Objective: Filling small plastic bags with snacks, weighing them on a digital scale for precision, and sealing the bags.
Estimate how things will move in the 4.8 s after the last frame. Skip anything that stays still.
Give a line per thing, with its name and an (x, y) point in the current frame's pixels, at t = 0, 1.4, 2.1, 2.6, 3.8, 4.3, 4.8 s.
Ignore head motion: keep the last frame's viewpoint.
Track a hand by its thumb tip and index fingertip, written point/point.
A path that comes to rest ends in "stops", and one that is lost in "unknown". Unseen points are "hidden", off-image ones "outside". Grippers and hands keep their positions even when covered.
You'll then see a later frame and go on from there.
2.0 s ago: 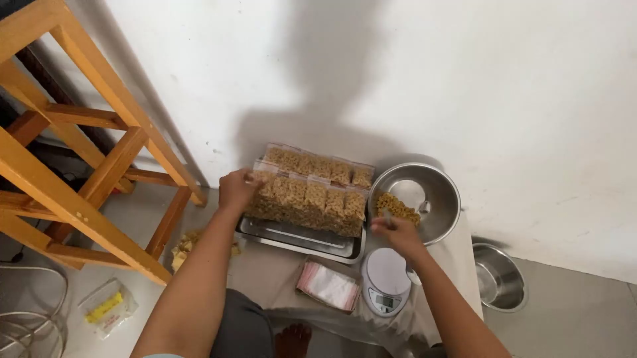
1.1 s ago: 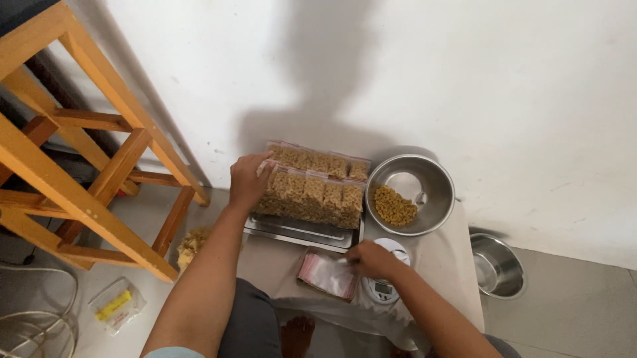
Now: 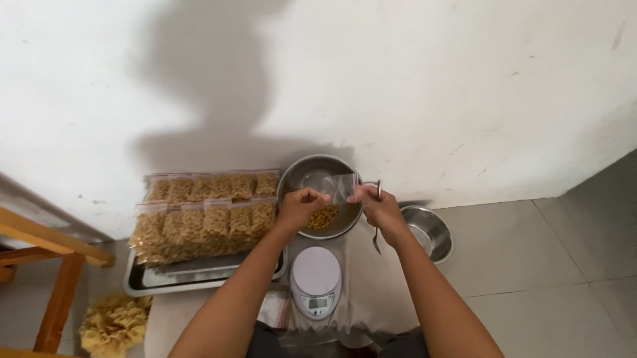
metal spoon: (377, 219) hidden hidden (343, 188) hidden hidden (351, 195)
small clear zip bag: (340, 188) (332, 190) (322, 201) (328, 196) (321, 202) (318, 203) (305, 194)
left hand: (329, 199)/(325, 201) (320, 199)/(323, 200) (322, 196)/(323, 201) (319, 196)/(319, 203) (323, 219)/(326, 187) (317, 213)/(320, 191) (313, 200)/(304, 179)
right hand: (357, 190)/(353, 189) (323, 211)/(327, 207) (325, 202)/(321, 204) (342, 189)/(342, 202) (328, 205)/(331, 215) (327, 193)/(332, 203) (352, 191)/(352, 198)

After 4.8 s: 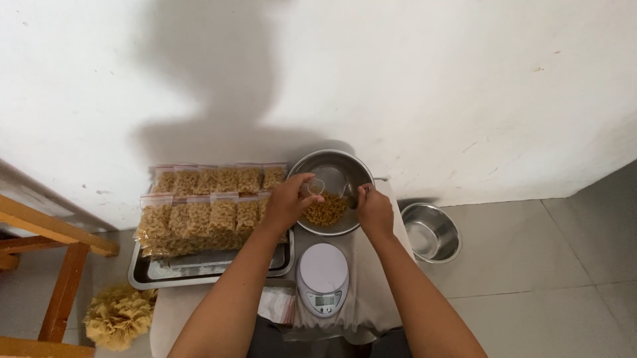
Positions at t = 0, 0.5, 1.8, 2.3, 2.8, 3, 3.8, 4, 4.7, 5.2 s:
metal spoon: (360, 193) (345, 203) (361, 190) (360, 190) (361, 189) (361, 189) (354, 187) (352, 185) (346, 205) (354, 192)
right hand: (362, 189)/(361, 196) (358, 200)/(349, 204) (387, 180)/(370, 184) (385, 179)/(368, 184) (385, 180)/(369, 184) (384, 180)/(367, 184) (378, 176)/(362, 184) (375, 174)/(360, 183) (359, 201)/(349, 205) (377, 190)/(364, 191)

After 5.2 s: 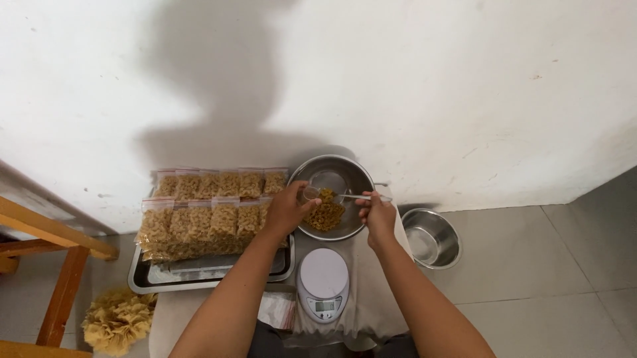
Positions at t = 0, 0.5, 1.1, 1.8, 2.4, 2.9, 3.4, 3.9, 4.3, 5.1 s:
metal spoon: (354, 197) (355, 192) (356, 191) (359, 185) (345, 210) (348, 199) (353, 193) (353, 191) (356, 187) (343, 209)
right hand: (377, 195)/(364, 195) (379, 184)/(363, 188) (380, 184)/(364, 189) (381, 180)/(366, 185) (353, 210)/(344, 210) (368, 199)/(358, 197) (377, 188)/(363, 188) (376, 187)/(362, 189) (380, 182)/(364, 186) (353, 208)/(342, 209)

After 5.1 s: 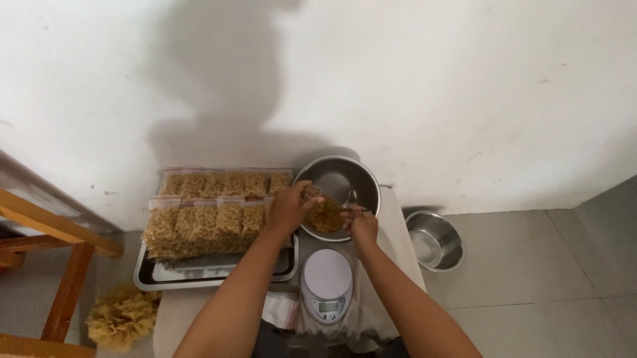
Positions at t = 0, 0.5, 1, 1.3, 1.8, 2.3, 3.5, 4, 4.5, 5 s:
metal spoon: (346, 209) (356, 196) (358, 191) (359, 190) (359, 189) (357, 188) (348, 206) (358, 191) (355, 191) (354, 185)
right hand: (357, 208)/(346, 209) (377, 196)/(367, 194) (381, 186)/(367, 186) (383, 186)/(369, 187) (384, 186)/(370, 185) (380, 184)/(365, 185) (362, 204)/(353, 201) (382, 190)/(369, 188) (376, 188)/(363, 188) (376, 183)/(362, 186)

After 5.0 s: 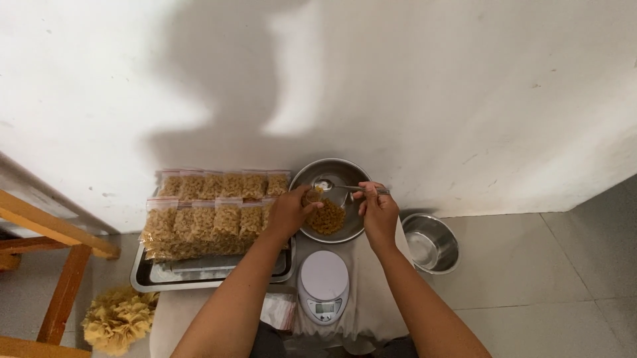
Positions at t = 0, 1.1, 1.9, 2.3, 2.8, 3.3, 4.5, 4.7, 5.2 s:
metal spoon: (350, 187) (343, 209) (354, 191) (351, 190) (357, 192) (363, 219) (404, 241) (397, 244) (368, 258)
small clear zip bag: (313, 198) (307, 196) (311, 199) (311, 199) (309, 205) (311, 236) (326, 269) stops
left hand: (316, 205)/(308, 188) (316, 198)/(305, 184) (316, 203)/(306, 187) (317, 203)/(307, 187) (315, 198)/(308, 189) (319, 237)/(317, 218) (301, 224)/(295, 208) (300, 228)/(292, 211) (332, 283)/(330, 249)
right hand: (372, 185)/(359, 188) (357, 207)/(348, 206) (377, 189)/(364, 188) (372, 189)/(358, 190) (379, 189)/(365, 192) (386, 212)/(371, 217) (420, 231)/(408, 240) (414, 235)/(403, 241) (382, 248)/(373, 254)

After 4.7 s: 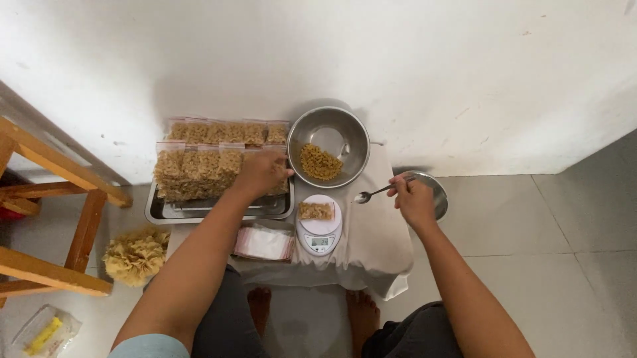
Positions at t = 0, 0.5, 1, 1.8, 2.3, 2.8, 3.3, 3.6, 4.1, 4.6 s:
metal spoon: (383, 189) (356, 202) (361, 173) (348, 148) (351, 151) (367, 138) (376, 151) (381, 154) (395, 155) (366, 199)
small clear zip bag: (317, 212) (320, 215) (322, 191) (308, 154) (310, 155) (312, 161) (322, 209) (318, 208) (318, 208) (321, 212)
left hand: (292, 173)/(285, 159) (324, 229)/(322, 200) (333, 201)/(324, 188) (321, 165)/(312, 154) (320, 163)/(310, 152) (320, 169)/(310, 156) (328, 222)/(325, 202) (324, 202)/(322, 181) (294, 157)/(285, 142) (327, 219)/(322, 195)
right hand: (399, 179)/(389, 186) (370, 193)/(361, 200) (376, 165)/(366, 172) (370, 140)/(359, 141) (371, 143)/(361, 144) (383, 134)/(373, 137) (394, 146)/(384, 150) (400, 149)/(388, 153) (415, 148)/(403, 154) (385, 187)/(375, 192)

